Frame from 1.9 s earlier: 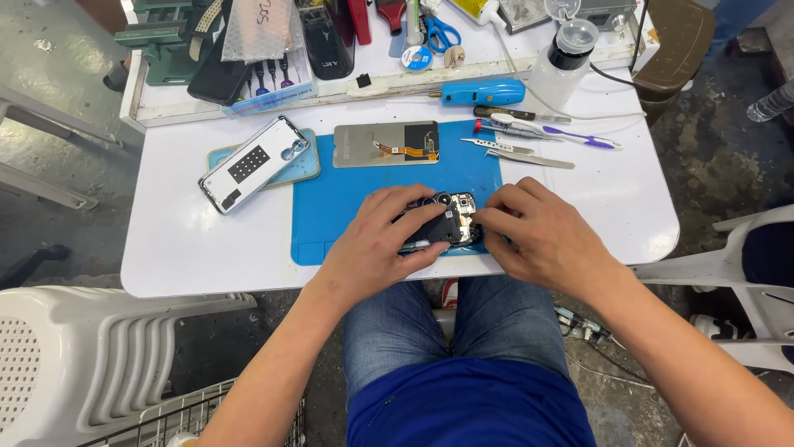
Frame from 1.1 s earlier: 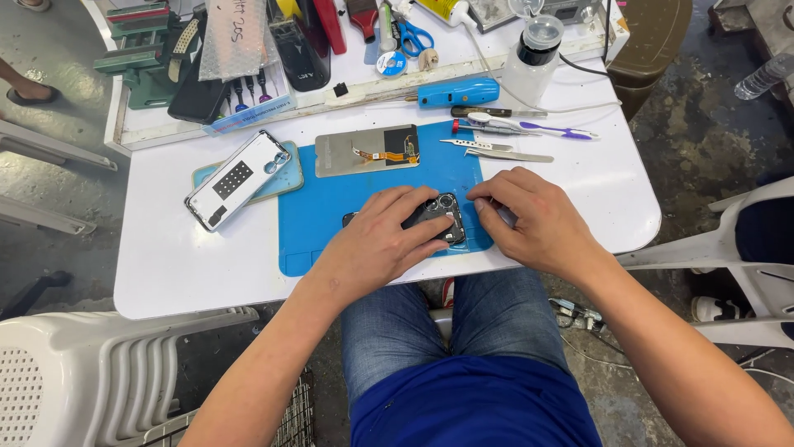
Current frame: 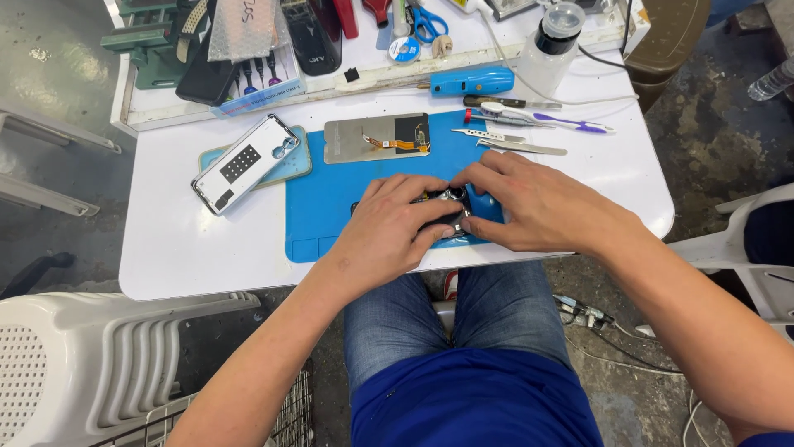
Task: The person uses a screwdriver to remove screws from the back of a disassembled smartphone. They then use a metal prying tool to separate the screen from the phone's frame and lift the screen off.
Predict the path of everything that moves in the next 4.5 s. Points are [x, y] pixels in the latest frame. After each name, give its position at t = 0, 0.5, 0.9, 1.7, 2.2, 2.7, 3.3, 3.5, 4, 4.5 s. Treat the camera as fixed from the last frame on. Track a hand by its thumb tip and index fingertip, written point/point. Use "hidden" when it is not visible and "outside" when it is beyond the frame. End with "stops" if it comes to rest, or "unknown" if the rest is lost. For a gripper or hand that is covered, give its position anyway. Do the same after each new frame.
left hand: [451, 228]/[460, 209] [439, 225]/[446, 202] [440, 226]/[443, 202] [436, 221]/[443, 203] [436, 221]/[442, 200] [433, 239]/[440, 201] [433, 193]/[443, 184] [435, 194]/[448, 191] [441, 198]/[447, 198] [440, 193]/[445, 190]
right hand: [463, 223]/[463, 191] [465, 225]/[464, 191] [456, 230]/[458, 193] [448, 234]/[456, 192] [446, 234]/[455, 188] [450, 227]/[454, 188] [457, 232]/[459, 184] [455, 232]/[457, 188] [471, 197]/[454, 195] [464, 190]/[455, 187]

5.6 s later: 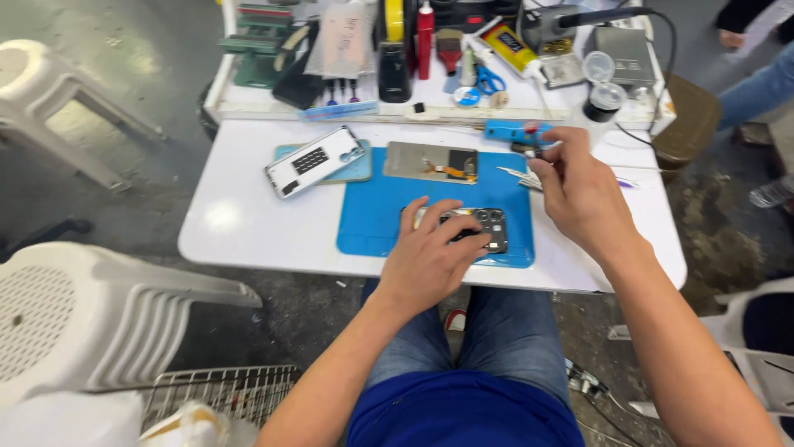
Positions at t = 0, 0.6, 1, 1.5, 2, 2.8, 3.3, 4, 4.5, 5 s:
white phone back cover: [314, 161] [313, 155] [310, 216] [313, 214] [313, 214] [308, 213] stops
red-capped precision screwdriver: [533, 147] [561, 185] [571, 183] [565, 186] [563, 187] [374, 121] [361, 123] [533, 183] [509, 189] [506, 191]
left hand: [485, 248]/[485, 242] [311, 181]/[293, 140] [310, 243]/[310, 205] [347, 143]/[346, 151] [343, 143]/[343, 153] [321, 176]/[324, 160] [320, 200]/[321, 184] [448, 242]/[449, 228] [469, 244]/[459, 235] [468, 245]/[462, 232]
right hand: [534, 165]/[547, 141] [540, 195]/[591, 149] [548, 187]/[605, 149] [547, 192]/[606, 147] [547, 195]/[603, 147] [362, 139]/[371, 77] [350, 137]/[354, 79] [517, 185]/[557, 140] [492, 189]/[531, 146] [489, 191]/[528, 149]

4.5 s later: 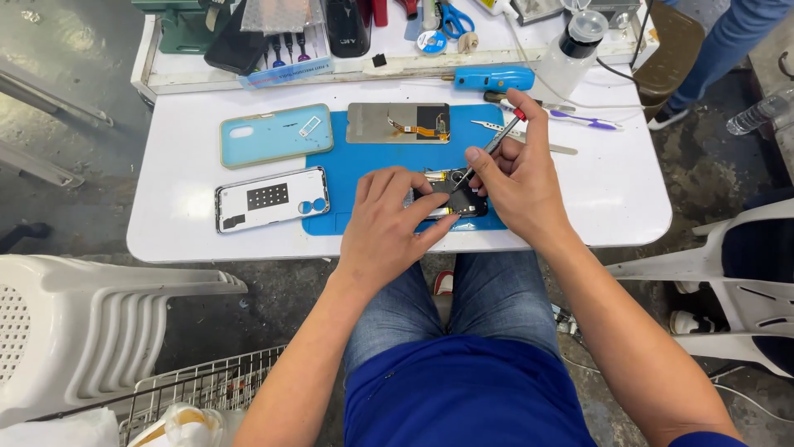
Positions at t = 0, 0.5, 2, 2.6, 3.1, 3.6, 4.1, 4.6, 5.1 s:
red-capped precision screwdriver: [490, 148] [487, 151] [453, 170] [398, 107] [308, 97] [346, 90] [489, 129] stops
right hand: [472, 150]/[511, 97] [469, 152]/[508, 100] [456, 158]/[440, 136] [384, 124]/[402, 48] [306, 117]/[283, 51] [335, 106]/[336, 27] [469, 133]/[507, 86] stops

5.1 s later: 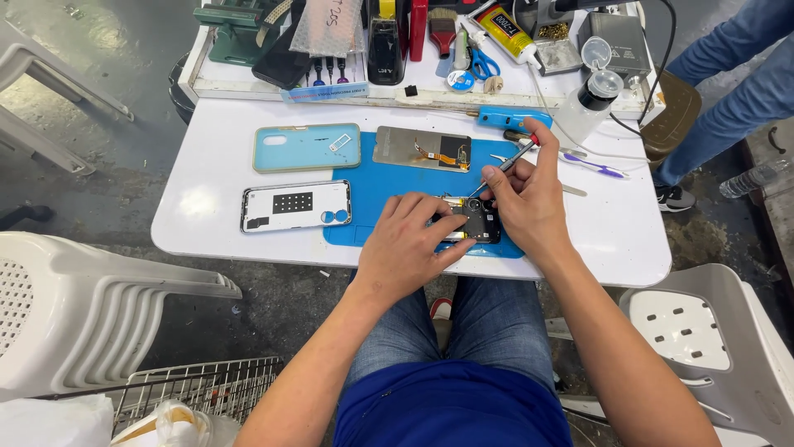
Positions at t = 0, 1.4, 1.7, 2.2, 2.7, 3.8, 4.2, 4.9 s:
red-capped precision screwdriver: [506, 165] [484, 185] [481, 190] [393, 129] [349, 114] [540, 166] [532, 167] [517, 179]
right hand: [489, 168]/[527, 125] [487, 174]/[478, 149] [486, 189]/[479, 155] [385, 143]/[393, 81] [345, 130]/[338, 72] [523, 163]/[559, 129] [513, 166]/[549, 131] [501, 187]/[513, 146]

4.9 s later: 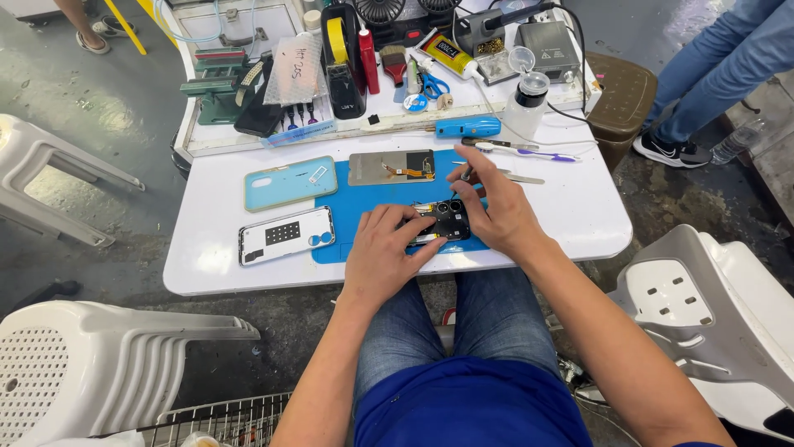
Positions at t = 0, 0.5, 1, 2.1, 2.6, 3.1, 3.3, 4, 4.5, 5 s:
red-capped precision screwdriver: [468, 175] [462, 180] [451, 183] [355, 148] [306, 151] [310, 148] [310, 150] [483, 146] [496, 172] [491, 177]
right hand: [456, 185]/[457, 147] [458, 185]/[456, 153] [455, 168]/[439, 149] [351, 163]/[353, 102] [310, 164]/[290, 117] [311, 161]/[296, 112] [311, 165]/[294, 121] [467, 151]/[498, 101] [483, 179]/[513, 131] [479, 184]/[505, 137]

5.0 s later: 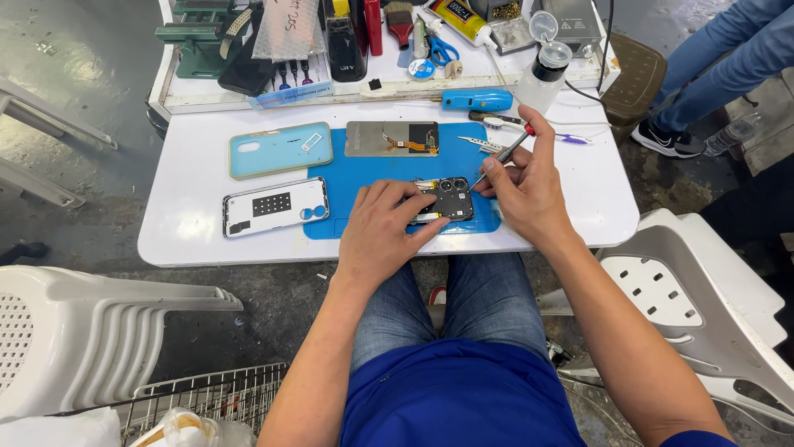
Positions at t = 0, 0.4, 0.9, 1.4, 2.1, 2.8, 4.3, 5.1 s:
red-capped precision screwdriver: [504, 155] [486, 171] [477, 174] [476, 173] [428, 129] [261, 104] [473, 168] [500, 163]
left hand: [442, 218]/[432, 201] [442, 219]/[431, 201] [442, 219]/[431, 201] [442, 221]/[432, 201] [441, 223]/[427, 204] [434, 220]/[413, 212] [434, 208]/[432, 206] [442, 218]/[435, 203]
right hand: [490, 162]/[523, 112] [482, 178]/[488, 137] [479, 164]/[465, 139] [481, 158]/[464, 132] [414, 146]/[427, 91] [252, 119]/[235, 58] [455, 172]/[492, 125] [485, 168]/[525, 119]

